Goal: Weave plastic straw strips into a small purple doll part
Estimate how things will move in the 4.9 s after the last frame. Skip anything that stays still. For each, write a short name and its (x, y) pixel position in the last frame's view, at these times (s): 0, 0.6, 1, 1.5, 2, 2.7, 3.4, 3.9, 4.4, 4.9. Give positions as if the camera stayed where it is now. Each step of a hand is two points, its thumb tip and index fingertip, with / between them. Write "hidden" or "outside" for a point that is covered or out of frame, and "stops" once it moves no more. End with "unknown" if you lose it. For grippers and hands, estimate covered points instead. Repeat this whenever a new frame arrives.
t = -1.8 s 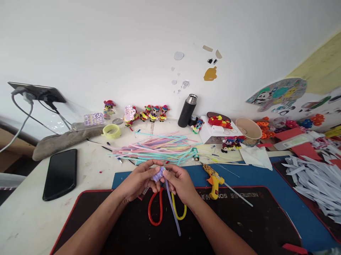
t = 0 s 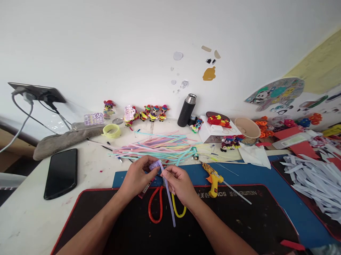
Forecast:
purple coiled pipe cleaner: (156, 166) (158, 166) (160, 168) (158, 165) (161, 168) (163, 172) (162, 175) (159, 167) (145, 157) (139, 156)
left hand: (159, 167)/(159, 163) (164, 168)/(159, 165) (163, 169)/(163, 166) (165, 166)/(161, 165) (164, 168)/(163, 167) (166, 170)/(171, 164) (165, 167)/(169, 170) (160, 163)/(162, 162) (146, 154)/(148, 150) (140, 150)/(141, 147)
right hand: (163, 169)/(162, 176) (165, 169)/(165, 176) (165, 168)/(164, 174) (165, 170)/(165, 176) (165, 171)/(164, 178) (167, 170)/(169, 176) (163, 173)/(165, 180) (164, 174)/(164, 182) (171, 179)/(172, 187) (166, 209)/(166, 195)

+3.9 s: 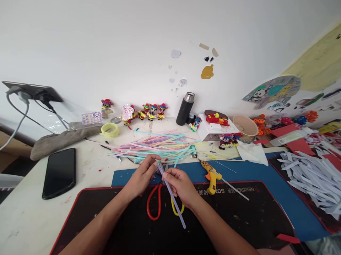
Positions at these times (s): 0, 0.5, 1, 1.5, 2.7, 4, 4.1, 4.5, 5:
purple coiled pipe cleaner: (158, 165) (144, 155) (138, 155) (139, 156) (142, 162) (121, 149) (117, 149) (124, 149) (130, 146)
red and yellow handled scissors: (164, 193) (164, 193) (164, 193) (166, 197) (161, 174) (158, 170) (154, 175) (147, 182) (146, 177)
small red lighter: (143, 187) (143, 187) (143, 187) (143, 187) (143, 187) (143, 187) (143, 187) (143, 187) (137, 184)
left hand: (159, 161)/(161, 160) (145, 152)/(147, 149) (138, 148)/(139, 146) (140, 150)/(143, 147) (143, 154)/(149, 149) (119, 143)/(118, 141) (114, 142)/(112, 142) (122, 143)/(121, 140) (134, 144)/(130, 142)
right hand: (162, 172)/(163, 180) (169, 177)/(171, 184) (166, 207)/(166, 192) (177, 204)/(170, 204) (162, 167)/(154, 169) (156, 167)/(151, 164) (150, 177)/(147, 170) (138, 185)/(138, 176) (136, 179)/(138, 173)

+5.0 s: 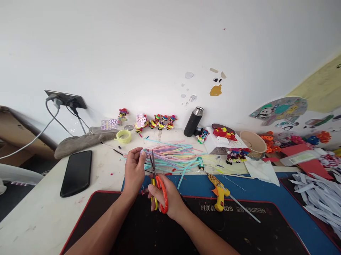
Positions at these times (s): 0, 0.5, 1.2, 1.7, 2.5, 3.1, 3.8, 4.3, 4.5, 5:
purple coiled pipe cleaner: (143, 153) (147, 155) (151, 155) (145, 154) (162, 152) (168, 165) (168, 168) (170, 165) stops
red and yellow handled scissors: (157, 184) (155, 181) (156, 182) (165, 181) (139, 202) stops
small red lighter: (146, 191) hidden hidden (148, 184) stops
left hand: (147, 151)/(143, 149) (150, 153)/(147, 151) (154, 155)/(150, 153) (146, 150)/(143, 150) (166, 145)/(164, 142) (173, 159)/(172, 156) (177, 162)/(175, 163) (178, 169)/(174, 159) stops
right hand: (148, 184)/(148, 180) (143, 180)/(148, 179) (146, 184)/(150, 178) (156, 180)/(157, 177) (150, 183)/(146, 188) (177, 162)/(171, 157) (173, 166)/(168, 161) (176, 164)/(171, 162) stops

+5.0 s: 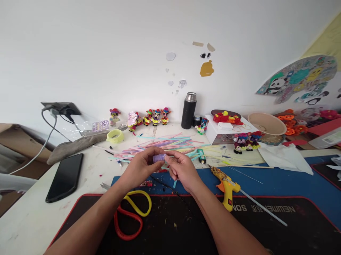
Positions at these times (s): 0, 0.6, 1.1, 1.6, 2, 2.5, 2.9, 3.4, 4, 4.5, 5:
purple coiled pipe cleaner: (159, 158) (158, 155) (159, 157) (158, 156) (159, 158) (161, 160) (162, 160) (162, 160) (153, 152) (155, 154) (156, 155)
left hand: (165, 161)/(166, 154) (167, 157)/(164, 152) (167, 160)/(166, 153) (164, 160)/(164, 153) (163, 161)/(165, 154) (163, 163)/(166, 157) (163, 163)/(166, 156) (164, 163)/(167, 156) (161, 155)/(158, 147) (161, 157)/(160, 149) (162, 158)/(161, 151)
right hand: (165, 156)/(162, 155) (164, 155)/(160, 153) (164, 155)/(163, 153) (165, 154)/(160, 152) (166, 153)/(162, 154) (168, 152)/(167, 158) (170, 150)/(171, 161) (168, 151)/(168, 159) (166, 155)/(163, 159) (222, 185)/(222, 194) (221, 186)/(234, 202)

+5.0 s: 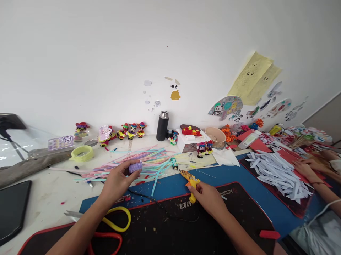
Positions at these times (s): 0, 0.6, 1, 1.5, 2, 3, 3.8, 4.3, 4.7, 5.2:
purple coiled pipe cleaner: (135, 167) (135, 167) (135, 167) (137, 169) (138, 170) (141, 172) (134, 167) (129, 164) stops
yellow hot glue gun: (193, 184) (193, 183) (181, 187) (181, 188) (182, 191) (181, 196) (176, 185) (156, 157) (164, 159) (158, 164)
left hand: (142, 169)/(140, 163) (143, 167)/(140, 162) (143, 167)/(140, 163) (145, 170)/(142, 166) (145, 172)/(143, 166) (145, 175)/(146, 168) (142, 169)/(141, 164) (137, 165)/(136, 160) stops
right hand: (189, 185)/(199, 195) (193, 181)/(195, 191) (184, 186)/(186, 194) (181, 195)/(185, 196) (182, 198)/(188, 199) (178, 202)/(185, 208) (175, 188)/(175, 197) (152, 158)/(146, 162) (160, 156)/(154, 165) (152, 162)/(151, 176)

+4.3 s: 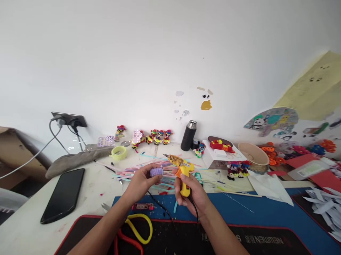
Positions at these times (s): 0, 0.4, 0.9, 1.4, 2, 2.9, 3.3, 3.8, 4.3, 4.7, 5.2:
yellow hot glue gun: (183, 171) (191, 175) (184, 178) (184, 178) (184, 178) (184, 178) (184, 178) (184, 178) (184, 178) (187, 177) (195, 183)
right hand: (180, 173)/(173, 175) (187, 171)/(180, 178) (179, 176)/(175, 190) (178, 176)/(176, 191) (178, 176)/(178, 194) (177, 177)/(178, 195) (178, 176)/(178, 193) (178, 176)/(178, 194) (178, 176)/(178, 193) (180, 174)/(178, 190) (191, 178)/(184, 187)

